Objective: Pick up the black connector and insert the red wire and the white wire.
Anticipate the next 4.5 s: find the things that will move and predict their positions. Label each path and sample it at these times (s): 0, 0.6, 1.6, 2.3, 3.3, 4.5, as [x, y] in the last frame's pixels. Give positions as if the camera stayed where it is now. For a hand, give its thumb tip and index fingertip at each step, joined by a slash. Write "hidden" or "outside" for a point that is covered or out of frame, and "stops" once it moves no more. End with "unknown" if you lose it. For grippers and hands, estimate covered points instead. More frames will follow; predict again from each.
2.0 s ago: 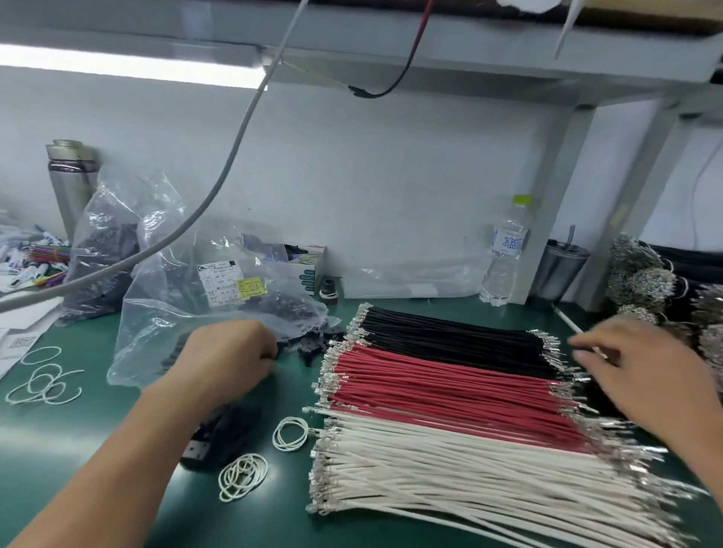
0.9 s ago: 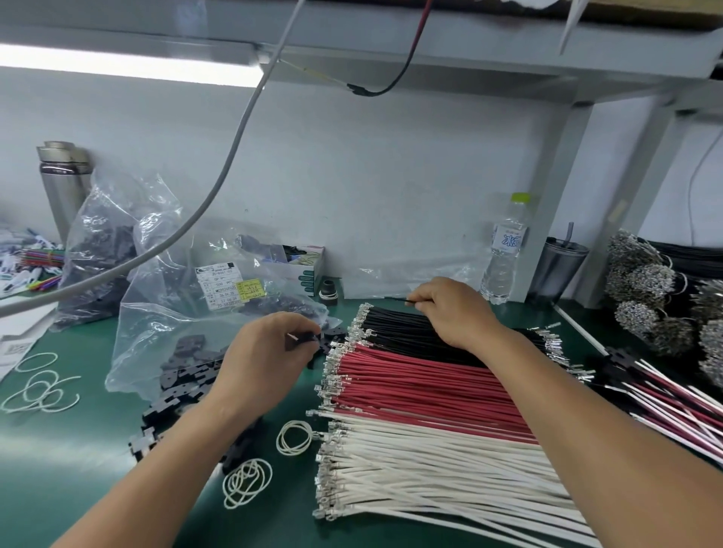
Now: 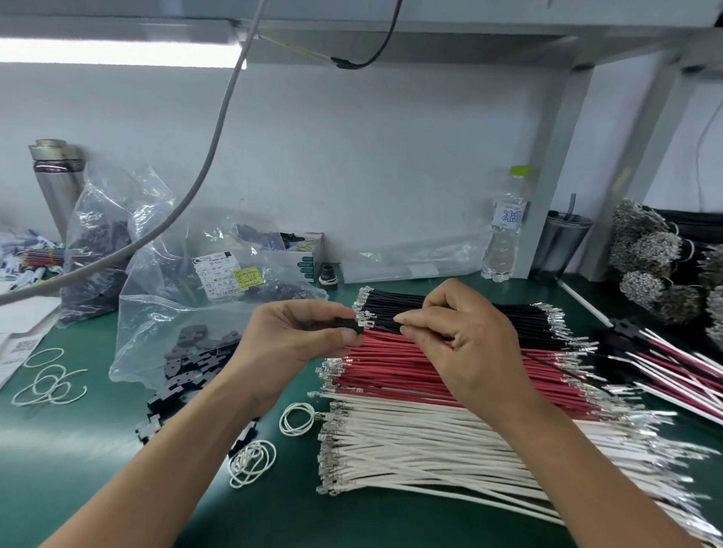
black connector: [345, 325] [349, 335] [354, 342] [346, 326] [346, 320] [354, 319]
black wire: [390, 328] [387, 333] [507, 380] [471, 347] hidden hidden
left hand: [354, 339]/[353, 318] [362, 350]/[363, 325] [364, 355]/[365, 333] [355, 332]/[352, 320] [345, 308]/[349, 307] [347, 315]/[355, 310]
right hand: [403, 329]/[397, 316] [400, 336]/[392, 328] [383, 339]/[385, 345] [378, 383]/[381, 384] [407, 331]/[407, 336] [402, 329]/[405, 345]

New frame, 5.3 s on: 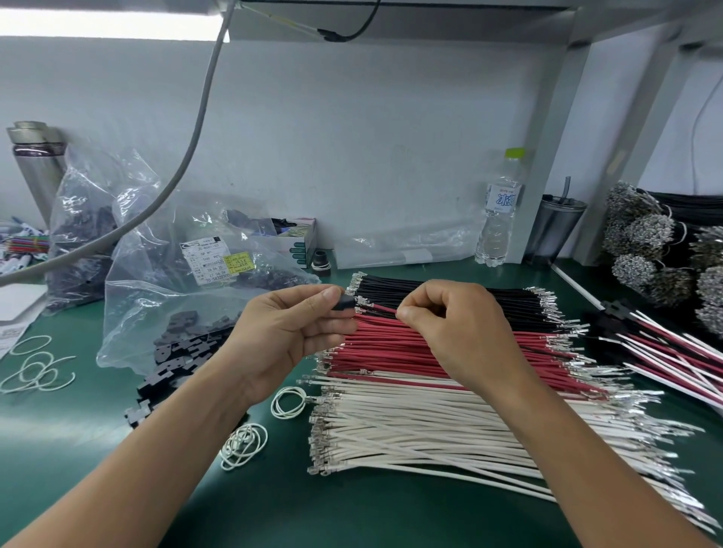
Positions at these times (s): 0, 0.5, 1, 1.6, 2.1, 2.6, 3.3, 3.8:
black connector: [345, 303] [350, 309] [349, 306] [359, 315] [352, 314] [349, 315] [343, 312] [349, 316]
red wire: [386, 310] [382, 320] [385, 310] [377, 320] [378, 321] [529, 337] [381, 317] [384, 323]
left hand: [337, 294]/[349, 294] [344, 299]/[353, 304] [344, 297]/[355, 300] [356, 305]/[360, 307] [357, 326]/[360, 322] [358, 319]/[359, 319] [352, 321]/[353, 310] [356, 330]/[360, 319]
right hand: [398, 306]/[399, 320] [392, 313]/[401, 325] [393, 306]/[397, 320] [382, 315]/[390, 331] [385, 315]/[391, 325] [376, 347]/[386, 343] [399, 335]/[396, 339] [402, 328]/[400, 329]

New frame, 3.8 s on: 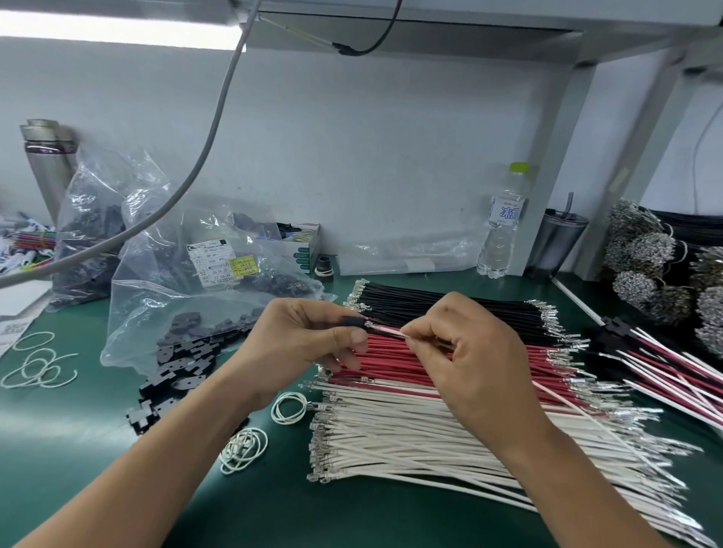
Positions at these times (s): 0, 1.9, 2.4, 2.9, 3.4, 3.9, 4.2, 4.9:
black connector: [352, 323] [376, 225] hidden hidden hidden hidden hidden hidden
black wire: [386, 329] [448, 270] hidden hidden hidden hidden hidden hidden
red wire: [387, 331] [442, 264] hidden hidden hidden hidden hidden hidden
white wire: [395, 336] [473, 278] hidden hidden hidden hidden hidden hidden
black wire: hidden hidden hidden hidden [454, 314] [482, 298] [512, 258] [413, 321]
left hand: [360, 338]/[364, 327] [210, 427]/[213, 327] unknown
right hand: [406, 338]/[403, 338] [482, 278]/[471, 279] unknown

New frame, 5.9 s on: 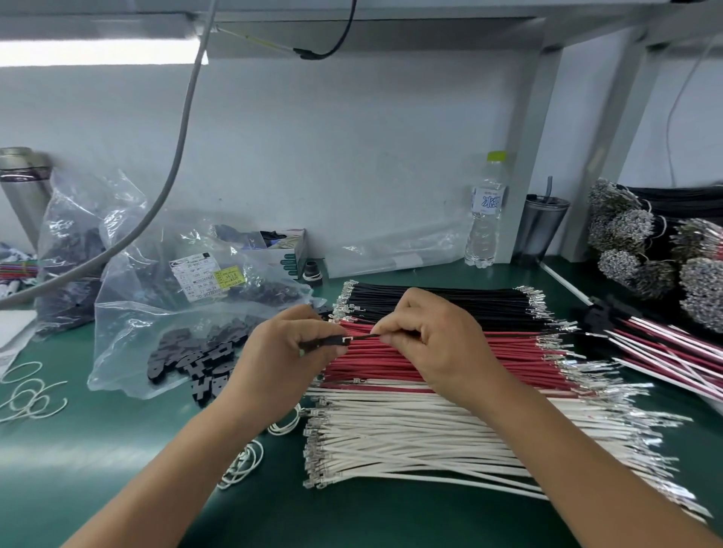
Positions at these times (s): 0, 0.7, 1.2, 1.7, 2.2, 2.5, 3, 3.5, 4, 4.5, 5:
black connector: [322, 342] [325, 340] [330, 349] [332, 350] [328, 342] [329, 344] [315, 329] [318, 319] [330, 321] [327, 318] [332, 323]
black wire: [367, 337] [363, 339] [364, 347] [364, 347] [359, 339] [386, 347] [452, 333] [479, 334] hidden hidden hidden
red wire: hidden hidden hidden hidden hidden hidden hidden [367, 343] [367, 329] [369, 323] [370, 330]
left hand: [343, 346]/[349, 332] [349, 346]/[350, 332] [354, 356]/[356, 347] [354, 355]/[358, 348] [348, 348]/[355, 340] [347, 349]/[354, 342] [335, 332]/[335, 324] [331, 323]/[331, 308] [322, 319]/[332, 318] [318, 312]/[336, 317] [325, 318]/[338, 322]
right hand: [378, 333]/[370, 329] [364, 340]/[367, 340] [366, 342]/[371, 346] [366, 344]/[372, 349] [363, 337]/[365, 344] [359, 342]/[363, 351] [351, 373]/[350, 372] [380, 341]/[367, 346] [380, 332]/[379, 337] [382, 326]/[384, 328] [383, 330]/[383, 334]

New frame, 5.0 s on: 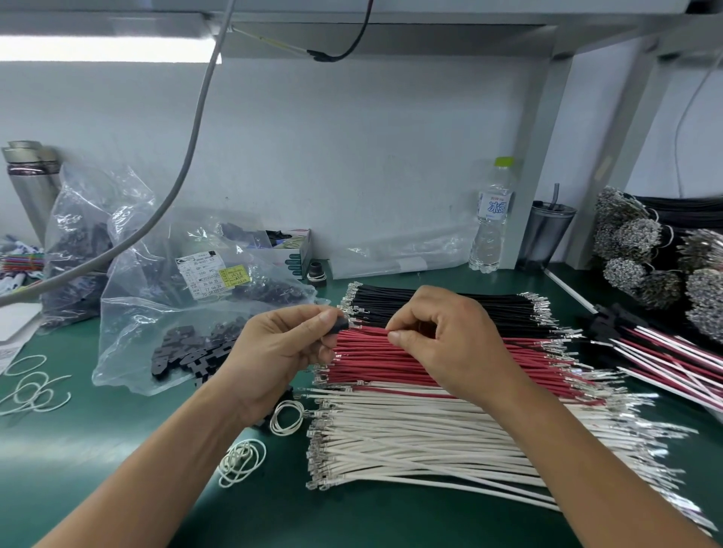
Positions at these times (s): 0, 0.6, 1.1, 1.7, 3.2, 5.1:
black connector: [338, 324] [332, 336] [333, 331] [326, 330] [332, 340] hidden
black wire: hidden hidden [393, 326] [451, 335] hidden hidden
red wire: [376, 332] [369, 337] [376, 331] [452, 341] [370, 334] hidden
white wire: hidden hidden hidden [357, 394] [498, 366] hidden
left hand: [331, 320]/[344, 324] [353, 341]/[357, 325] [352, 340]/[352, 328] [336, 341]/[339, 325] [349, 351]/[352, 335] [258, 395]/[301, 383]
right hand: [389, 333]/[389, 337] [378, 332]/[381, 337] [379, 338]/[381, 331] [358, 389]/[362, 393] [380, 345]/[376, 343] unknown

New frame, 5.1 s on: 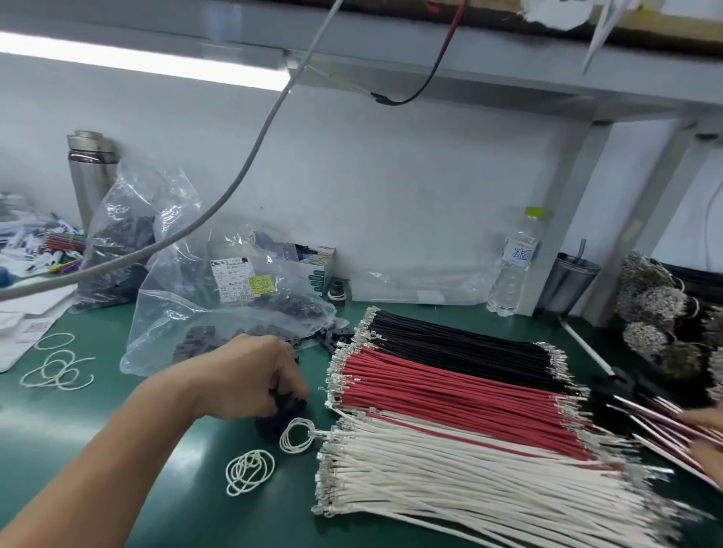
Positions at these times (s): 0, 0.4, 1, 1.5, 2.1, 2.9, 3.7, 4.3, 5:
black connector: hidden hidden hidden [319, 344] [340, 363] [347, 363] [359, 367] [353, 376] [361, 369]
black wire: hidden hidden [418, 316] [444, 309] [396, 359] [394, 366] [415, 391] [384, 379] [391, 370]
left hand: [271, 406]/[314, 400] [283, 406]/[301, 415] [298, 410]/[303, 394] [322, 337]/[304, 355] [360, 374]/[369, 360] [365, 374]/[377, 358] [375, 377]/[388, 368] [369, 385]/[377, 383] [374, 379]/[382, 373]

